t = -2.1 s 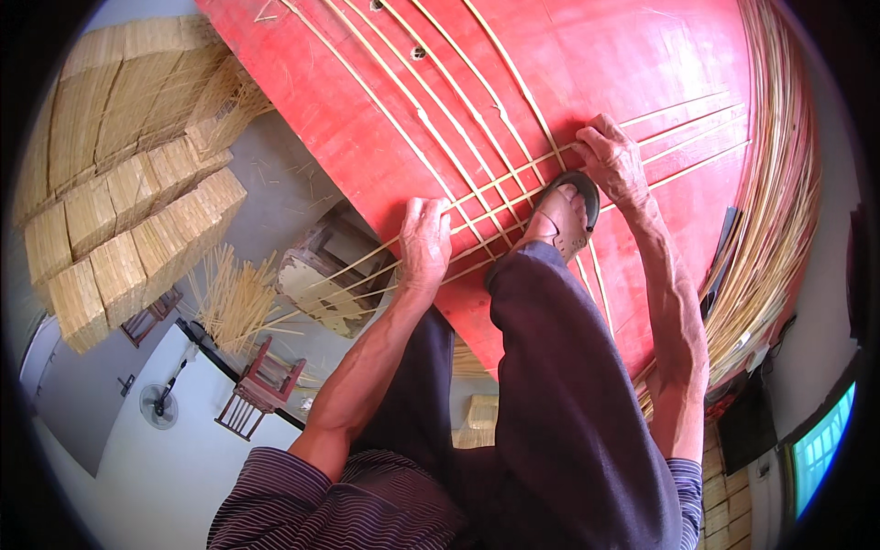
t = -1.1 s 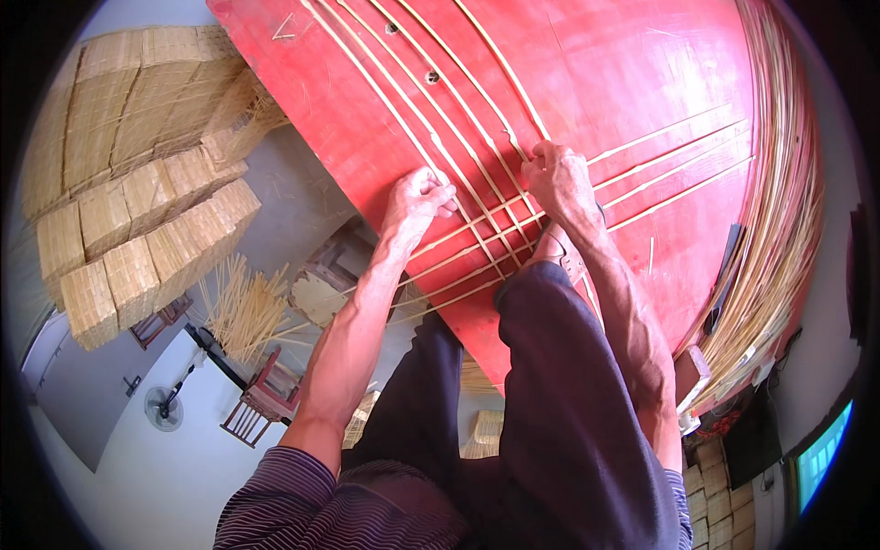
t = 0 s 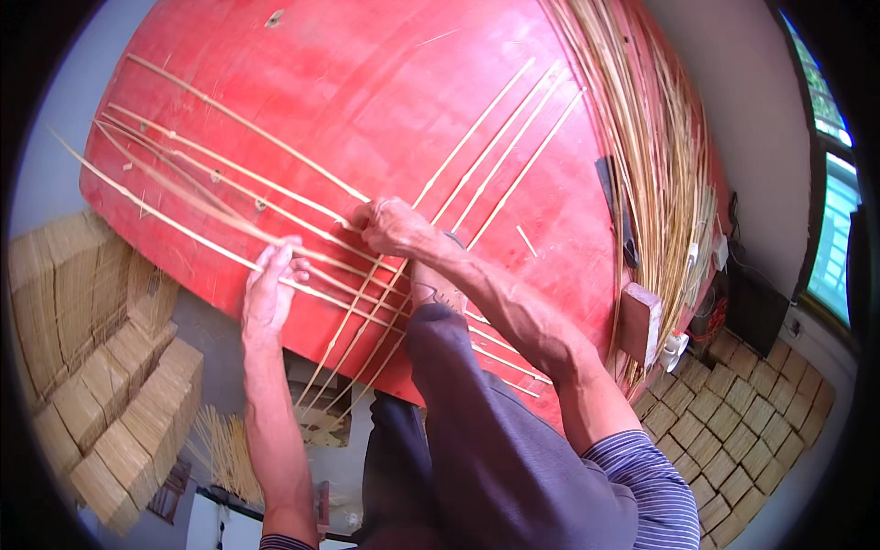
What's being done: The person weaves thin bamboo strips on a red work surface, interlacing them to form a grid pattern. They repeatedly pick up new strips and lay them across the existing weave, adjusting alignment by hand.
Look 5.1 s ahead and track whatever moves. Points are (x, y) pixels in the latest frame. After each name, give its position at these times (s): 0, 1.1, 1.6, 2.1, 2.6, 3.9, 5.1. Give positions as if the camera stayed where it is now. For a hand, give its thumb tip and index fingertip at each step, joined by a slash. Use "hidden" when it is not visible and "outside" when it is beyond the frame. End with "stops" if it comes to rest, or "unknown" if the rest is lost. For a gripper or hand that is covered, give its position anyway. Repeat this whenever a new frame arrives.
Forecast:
thin bamboo strip: hidden (620, 235) (593, 227) (592, 222) (585, 184) (321, 167) (345, 213)
bunch of long bamboo strips: (282, 243) (274, 229) (269, 229) (264, 224) (263, 230) (262, 231) (299, 236)
left hand: (284, 249)/(293, 234) (230, 224)/(253, 181) (229, 220)/(254, 181) (226, 222)/(256, 182) (190, 224)/(251, 184) (233, 255)/(237, 242) (274, 295)/(282, 283)
right hand: (371, 232)/(355, 227) (618, 220)/(620, 222) (595, 221)/(594, 227) (593, 214)/(593, 223) (580, 183)/(588, 187) (391, 109)/(387, 102) (381, 185)/(375, 172)

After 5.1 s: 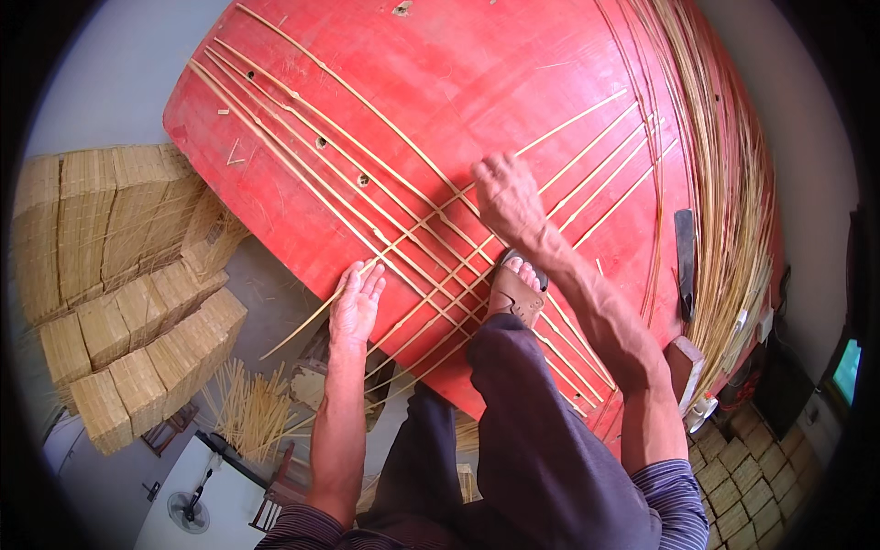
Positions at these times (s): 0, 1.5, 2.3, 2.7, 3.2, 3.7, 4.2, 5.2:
thin bamboo strip: (437, 210) (439, 225) (448, 236) (449, 244) (464, 227) (467, 218) (489, 198) (489, 198)
left hand: (348, 272)/(357, 263) (346, 298)/(349, 289) (398, 297)/(394, 281) (405, 302)/(400, 287) (398, 304)/(394, 288) (391, 300)/(382, 280) (431, 301)/(432, 298) (425, 307)/(427, 306)
right hand: (478, 191)/(475, 178) (470, 204)/(473, 201) (478, 205)/(483, 203) (485, 211)/(486, 206) (477, 214)/(479, 215) (489, 205)/(497, 201) (709, 266)/(710, 268) (739, 218)/(738, 227)

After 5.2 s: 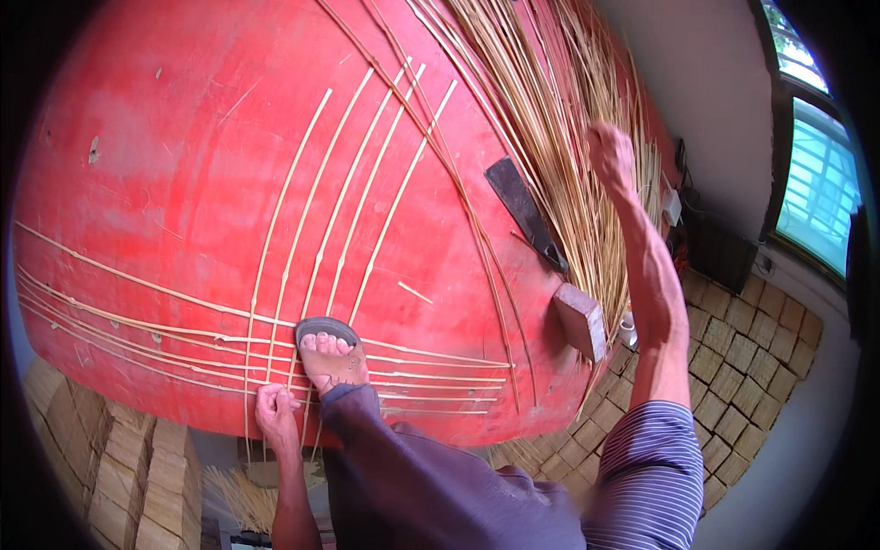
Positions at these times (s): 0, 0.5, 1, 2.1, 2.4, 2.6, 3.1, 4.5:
short bamboo strip: (594, 129) (370, 190) (391, 191) hidden hidden hidden hidden hidden
right hand: (593, 129)/(595, 140) (214, 231)/(218, 222) (494, 180)/(493, 180) (588, 151)/(590, 158) (583, 143)/(589, 148) (583, 141)/(587, 146) (594, 155)/(598, 162) (576, 125)/(578, 126)

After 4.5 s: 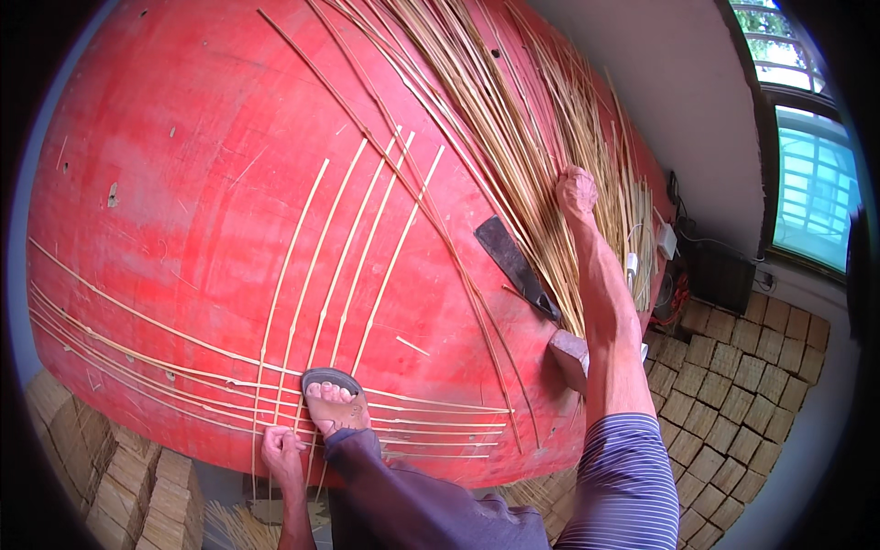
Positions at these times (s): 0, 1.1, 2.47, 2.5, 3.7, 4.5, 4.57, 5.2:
slender bamboo strip: hidden (550, 120) hidden hidden (293, 286) stops
bunch of long bamboo strips: (225, 401) (225, 401) (225, 401) (225, 401) (225, 401) (225, 401) (225, 401) (178, 373)
left hand: (287, 433)/(288, 431) (291, 437)/(292, 437) (296, 411)/(298, 412) (299, 408)/(300, 410) (289, 395)/(291, 394) (236, 413)/(235, 406) (207, 404)/(207, 395) (174, 383)/(177, 373)
right hand: (564, 173)/(566, 175) (556, 112)/(555, 113) unknown

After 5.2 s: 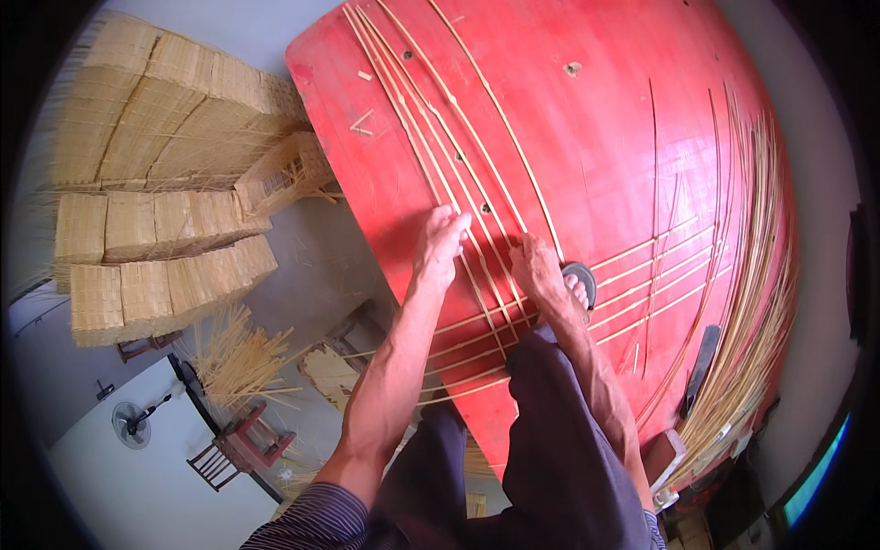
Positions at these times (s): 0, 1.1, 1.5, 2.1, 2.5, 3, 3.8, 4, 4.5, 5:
slender bamboo strip: (663, 254) (663, 254) (663, 254) (652, 325) (559, 200) (535, 216) (535, 233) (515, 240) (503, 253) (508, 270)
bunch of long bamboo strips: (470, 213) (487, 196) (495, 213) (490, 212) (492, 211) (482, 231) stops
left hand: (467, 216)/(460, 211) (456, 151)/(500, 158) (473, 141)/(516, 156) (471, 148)/(508, 158) (485, 165)/(506, 161) (424, 223)/(434, 220) (425, 261)/(441, 263) (444, 273)/(444, 270) (457, 278)/(460, 264) (470, 291)/(472, 274)
right hand: (515, 250)/(522, 251) (549, 231)/(552, 231) (573, 250)/(572, 250) (648, 333)/(651, 337) (559, 206)/(558, 207) (575, 207)/(579, 209) (567, 221)/(578, 213) (572, 220)/(574, 217) (563, 233)/(570, 231) (567, 246)/(571, 243)

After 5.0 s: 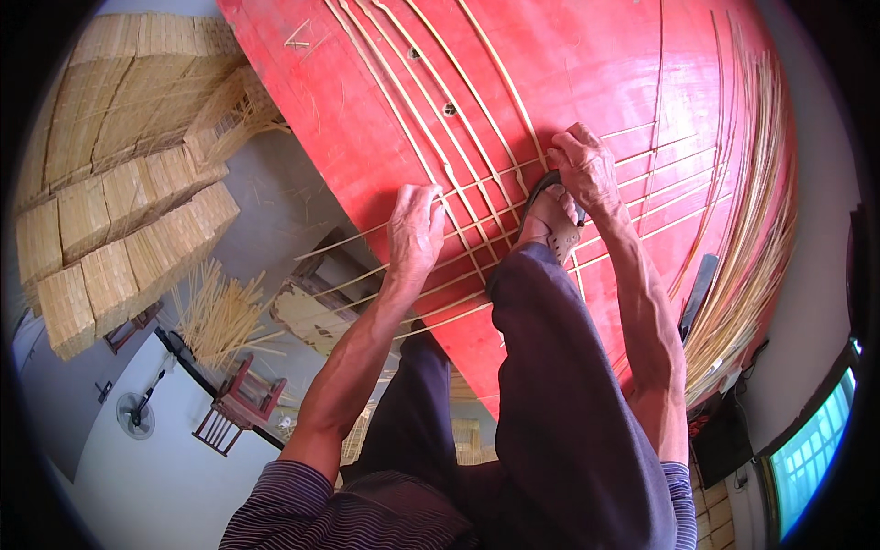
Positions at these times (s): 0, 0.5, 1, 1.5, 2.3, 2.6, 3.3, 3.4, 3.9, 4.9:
left hand: (441, 207)/(442, 188) (473, 206)/(465, 183) (480, 195)/(461, 188) (483, 199)/(466, 189) (459, 212)/(452, 194) (458, 212)/(453, 197) (447, 208)/(446, 190) (449, 208)/(449, 189) (478, 221)/(472, 212) (472, 221)/(467, 211)
right hand: (553, 153)/(559, 149) (523, 170)/(528, 164) (520, 172)/(526, 161) (523, 168)/(529, 166) (522, 167)/(529, 161) (522, 167)/(528, 161) (569, 275)/(570, 275) (572, 271)/(574, 271) (595, 178)/(600, 166) (604, 201)/(608, 204)

